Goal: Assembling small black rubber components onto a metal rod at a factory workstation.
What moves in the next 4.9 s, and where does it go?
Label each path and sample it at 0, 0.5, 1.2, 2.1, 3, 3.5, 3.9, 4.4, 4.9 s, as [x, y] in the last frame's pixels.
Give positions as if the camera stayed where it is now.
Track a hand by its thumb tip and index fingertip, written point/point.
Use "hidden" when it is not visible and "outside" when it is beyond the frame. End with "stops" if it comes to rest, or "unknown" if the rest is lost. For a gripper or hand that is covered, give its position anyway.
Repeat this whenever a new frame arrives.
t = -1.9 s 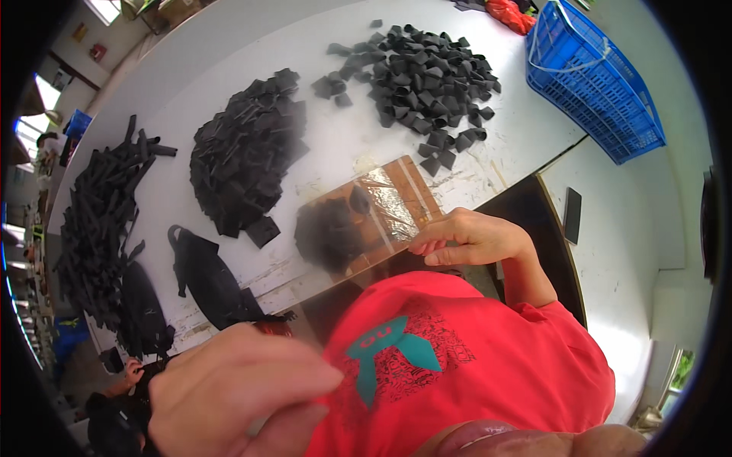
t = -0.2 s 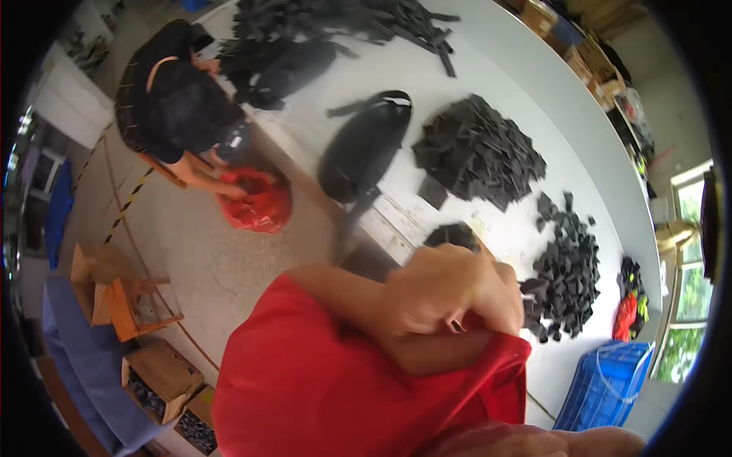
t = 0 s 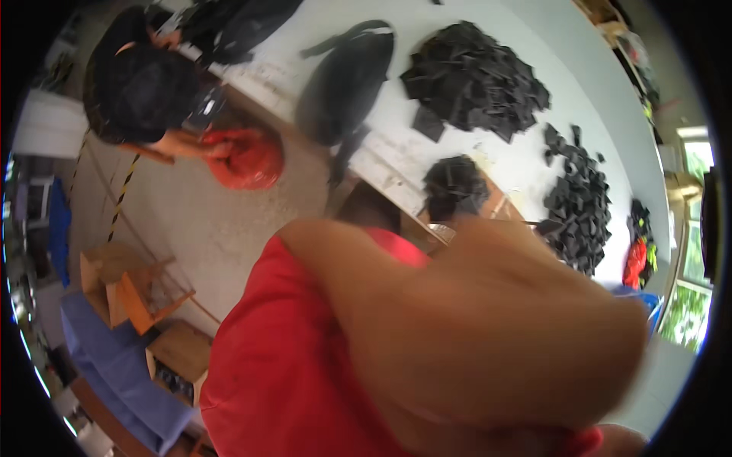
left hand: [543, 432]/[550, 393] [516, 367]/[526, 358] [511, 206]/[516, 204] [535, 205]/[539, 201] [545, 238]/[551, 232] [542, 229]/[553, 231] [540, 228]/[546, 225] [543, 226]/[549, 221] [530, 204]/[534, 204]
right hand: [476, 282]/[481, 274] [464, 278]/[468, 275] [474, 289]/[474, 286] [536, 231]/[550, 227] [531, 235]/[533, 240] [532, 234]/[535, 234] stops

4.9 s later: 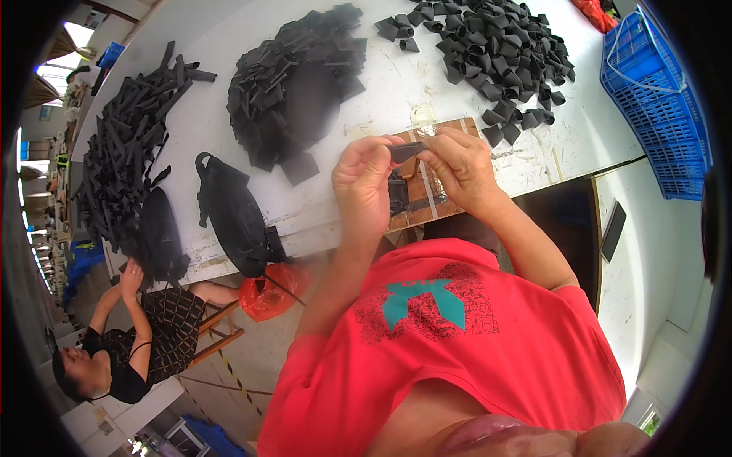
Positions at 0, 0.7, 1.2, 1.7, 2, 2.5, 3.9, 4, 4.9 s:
small black fabric sleeve: hidden hidden hidden hidden [364, 194] [380, 179] [446, 221] [440, 216] [413, 150]
left hand: [379, 149]/[383, 142] [352, 142]/[353, 132] [340, 195]/[346, 180] [345, 188]/[344, 184] [361, 196]/[361, 198] [378, 196]/[371, 186] [428, 221]/[427, 202] [426, 210]/[424, 195] [394, 145]/[399, 134]
right hand: [422, 155]/[425, 150] [420, 145]/[436, 142] [450, 159]/[443, 149] [414, 203]/[411, 196] [373, 199]/[371, 188] [392, 192]/[387, 187] [444, 200]/[436, 197] [445, 196]/[443, 200] [416, 128]/[420, 147]

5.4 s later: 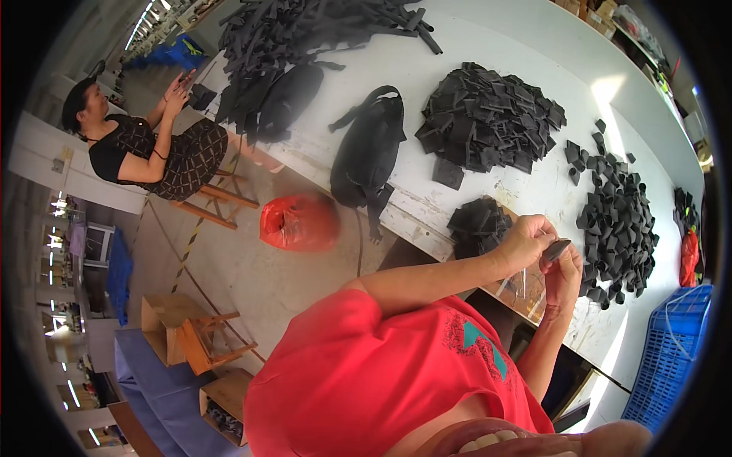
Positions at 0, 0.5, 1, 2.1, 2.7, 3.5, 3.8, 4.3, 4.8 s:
small black fabric sleeve: [556, 249] [563, 244] [571, 238] [550, 233] [559, 242] hidden hidden hidden hidden
small black fabric sleeve: hidden hidden hidden hidden hidden hidden hidden [492, 252] [517, 279]
left hand: [553, 238]/[554, 241] [569, 240]/[574, 235] [570, 227]/[568, 226] [539, 217]/[544, 216] [556, 239]/[559, 234] [494, 240]/[497, 238] [502, 217]/[503, 214] [488, 237]/[485, 234] [514, 265]/[513, 265]
right hand: [566, 242]/[554, 251] [571, 243]/[556, 244] [563, 246]/[576, 240] [553, 247]/[558, 242] [551, 248]/[555, 247] [511, 281]/[503, 284] [461, 271]/[464, 260] [506, 251]/[504, 241] [528, 268]/[526, 252]

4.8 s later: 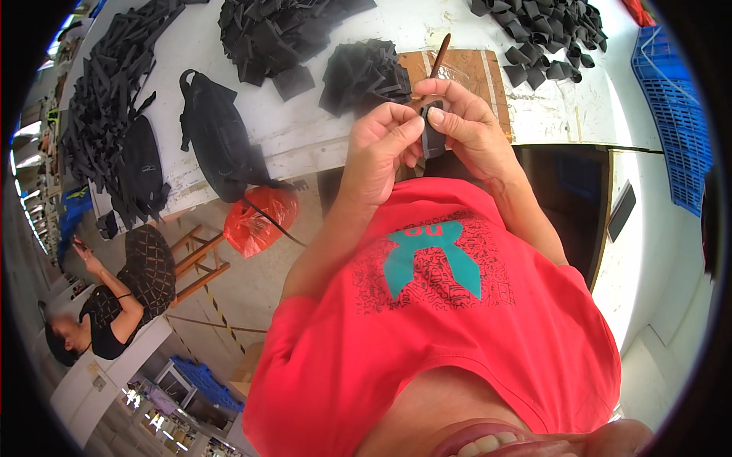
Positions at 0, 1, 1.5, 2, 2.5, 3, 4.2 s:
small black fabric sleeve: [432, 130] [410, 114] [408, 119] [420, 104] [436, 66] [430, 49] hidden
left hand: [415, 118]/[416, 118] [409, 120]/[408, 120] [395, 117]/[387, 103] [402, 99]/[403, 82] [423, 55]/[429, 49] [406, 38]/[410, 28] [399, 94]/[385, 85]
right hand: [434, 109]/[419, 91] [417, 126]/[418, 119] [417, 115]/[421, 109] [438, 91]/[440, 110] [446, 39]/[445, 62] [436, 70]/[448, 46] [534, 1]/[507, 1]

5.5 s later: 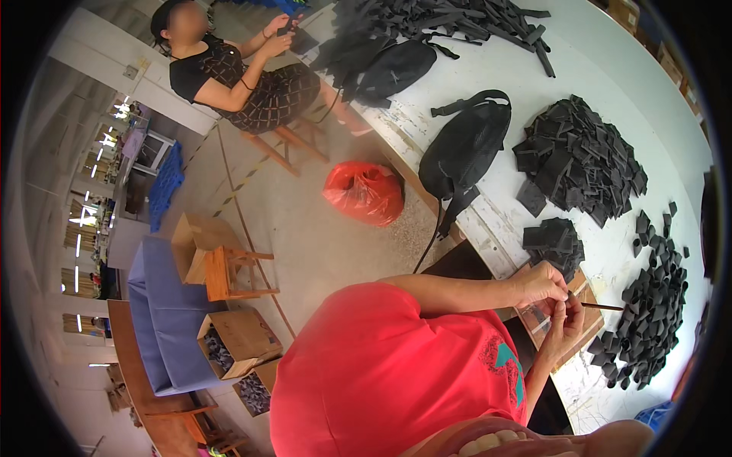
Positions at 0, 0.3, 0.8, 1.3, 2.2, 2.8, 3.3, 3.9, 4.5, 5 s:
small black fabric sleeve: [567, 296] [570, 300] [555, 328] [556, 330] [548, 328] [547, 326] [560, 313] [563, 314] [562, 331] [598, 335]
left hand: [565, 294]/[564, 296] [567, 299]/[564, 304] [565, 310]/[561, 314] [562, 313]/[558, 317] [555, 312]/[552, 315] [551, 314]/[548, 316] [559, 305]/[557, 303] [562, 310]/[568, 305] [556, 322]/[565, 316] [604, 316]/[611, 313]
right hand: [564, 303]/[567, 298] [564, 308]/[570, 302] [576, 317]/[572, 318] [573, 316]/[569, 319] [565, 315]/[560, 316] [563, 310]/[560, 312] [562, 311]/[561, 310] [567, 315]/[566, 315] [572, 325]/[563, 322] [610, 332]/[597, 338]

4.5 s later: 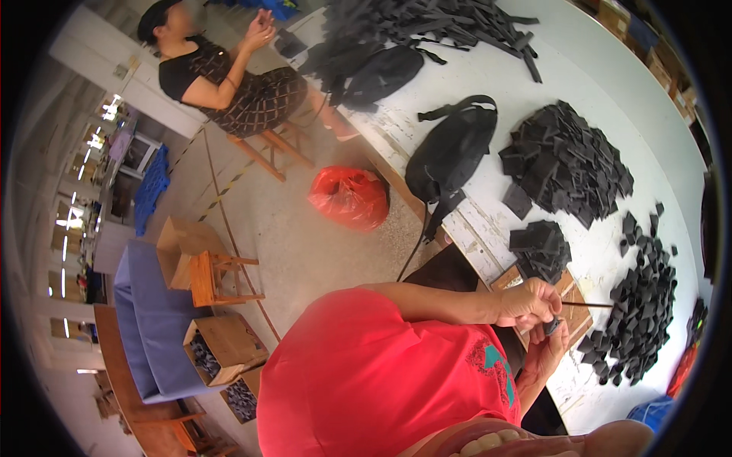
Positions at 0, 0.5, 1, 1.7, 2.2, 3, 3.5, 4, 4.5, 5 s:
small black fabric sleeve: [551, 326] [588, 327] [589, 308] [600, 315] [596, 284] [604, 301] [594, 293] stops
left hand: [544, 317]/[553, 311] [593, 309]/[599, 306] [592, 292]/[597, 291] [597, 307]/[606, 302] [594, 266]/[595, 268] [601, 299]/[610, 298] [592, 292]/[601, 291] [595, 291]/[601, 291] [592, 288]/[601, 288] [590, 285]/[598, 285]
right hand: [560, 319]/[552, 317] [600, 324]/[587, 331] [604, 300]/[589, 308] [595, 313]/[604, 303] [594, 302]/[602, 300] [596, 304]/[598, 303] [590, 298]/[592, 301] [591, 301]/[595, 302] [592, 303]/[600, 303] [590, 300]/[592, 302]

